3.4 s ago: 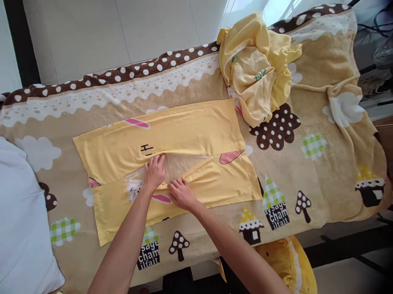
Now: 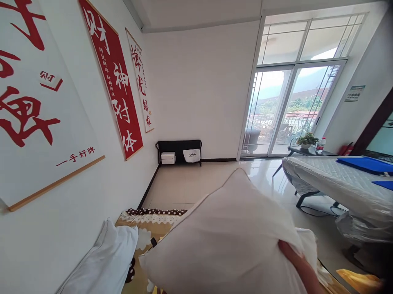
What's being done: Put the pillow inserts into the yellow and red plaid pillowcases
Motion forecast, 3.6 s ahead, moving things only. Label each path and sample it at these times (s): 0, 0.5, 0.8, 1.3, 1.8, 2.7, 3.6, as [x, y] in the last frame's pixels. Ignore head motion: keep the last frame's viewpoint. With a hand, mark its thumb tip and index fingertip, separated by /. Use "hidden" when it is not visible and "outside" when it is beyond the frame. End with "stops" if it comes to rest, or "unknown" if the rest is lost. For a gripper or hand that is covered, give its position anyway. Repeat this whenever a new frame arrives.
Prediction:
white pillow insert: [230, 241] [238, 247] [242, 250] [196, 254] [215, 259] [232, 272] [229, 268]

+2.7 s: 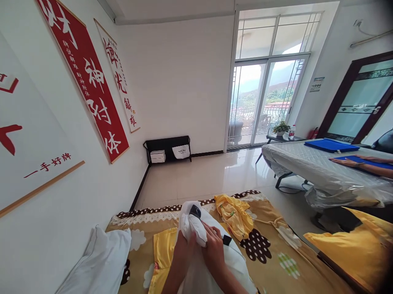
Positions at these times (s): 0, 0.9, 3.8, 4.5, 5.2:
white pillow insert: [212, 253] [210, 251] [220, 249] [223, 253] [225, 258]
yellow pillowcase with pink bunny print: [165, 257] [165, 257] hidden [174, 253] [179, 243]
left hand: [193, 230]/[189, 222] [197, 225]/[197, 233] unknown
right hand: [203, 236]/[194, 224] [202, 253]/[210, 228] [190, 266]/[188, 262] [185, 253]/[184, 254] [186, 287]/[183, 290]

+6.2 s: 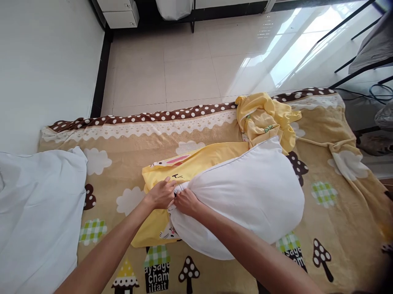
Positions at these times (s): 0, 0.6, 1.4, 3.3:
yellow pillowcase with pink bunny print: [169, 184] [166, 185] hidden [181, 189]
left hand: [174, 200]/[171, 199] [166, 223]/[172, 211] unknown
right hand: [177, 199]/[177, 202] [202, 244]/[189, 232] [178, 219]/[178, 221] unknown

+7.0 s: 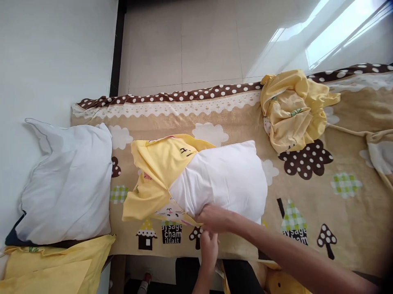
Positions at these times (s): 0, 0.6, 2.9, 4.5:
white pillow insert: [218, 184] [221, 198] [250, 229] [241, 228]
yellow pillowcase with pink bunny print: [158, 173] [166, 170] [193, 174] [185, 185]
left hand: [216, 226]/[216, 235] [175, 180]/[176, 168] [220, 210]/[221, 203] [197, 239]/[201, 241]
right hand: [198, 213]/[200, 218] [195, 188]/[198, 174] [291, 249]/[277, 241] [238, 185]/[239, 178]

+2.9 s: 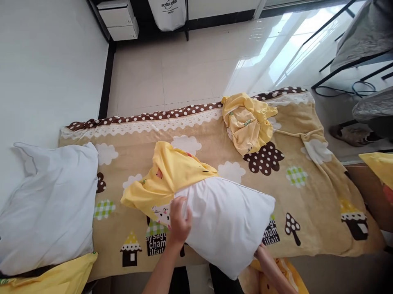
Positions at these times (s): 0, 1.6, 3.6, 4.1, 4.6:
white pillow insert: [218, 220] [212, 221] [232, 220] [202, 227] [196, 228]
yellow pillowcase with pink bunny print: [169, 178] [161, 188] [190, 173] stops
left hand: [187, 204]/[188, 198] [172, 235]/[177, 238] unknown
right hand: [254, 234]/[245, 231] [206, 184]/[208, 178] [223, 270]/[215, 279] [184, 262]/[177, 256] [257, 256]/[238, 240]

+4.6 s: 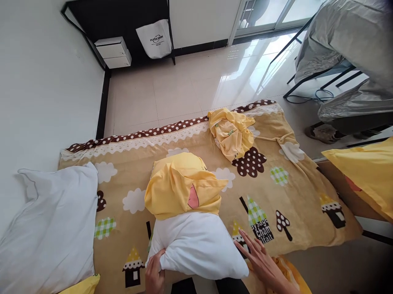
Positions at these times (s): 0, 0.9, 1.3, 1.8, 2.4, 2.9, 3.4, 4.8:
white pillow insert: [193, 233] [185, 223] [187, 220] [192, 220] [193, 220] [194, 216] [196, 214] hidden
yellow pillowcase with pink bunny print: [183, 185] [183, 185] [183, 185] [183, 185] [183, 185] [183, 185] [187, 177] [189, 171]
left hand: [158, 262]/[167, 252] [165, 271]/[151, 257] [171, 239]/[179, 227] [187, 219]/[190, 221] [196, 216]/[194, 227] [194, 214]/[193, 221] [176, 205]/[178, 203] [188, 194]/[185, 195]
right hand: [251, 255]/[232, 240] [199, 208]/[204, 214] [201, 206]/[204, 212] [197, 213]/[198, 216] [198, 229]/[201, 217] [203, 233]/[195, 215] [206, 225]/[197, 208] unknown

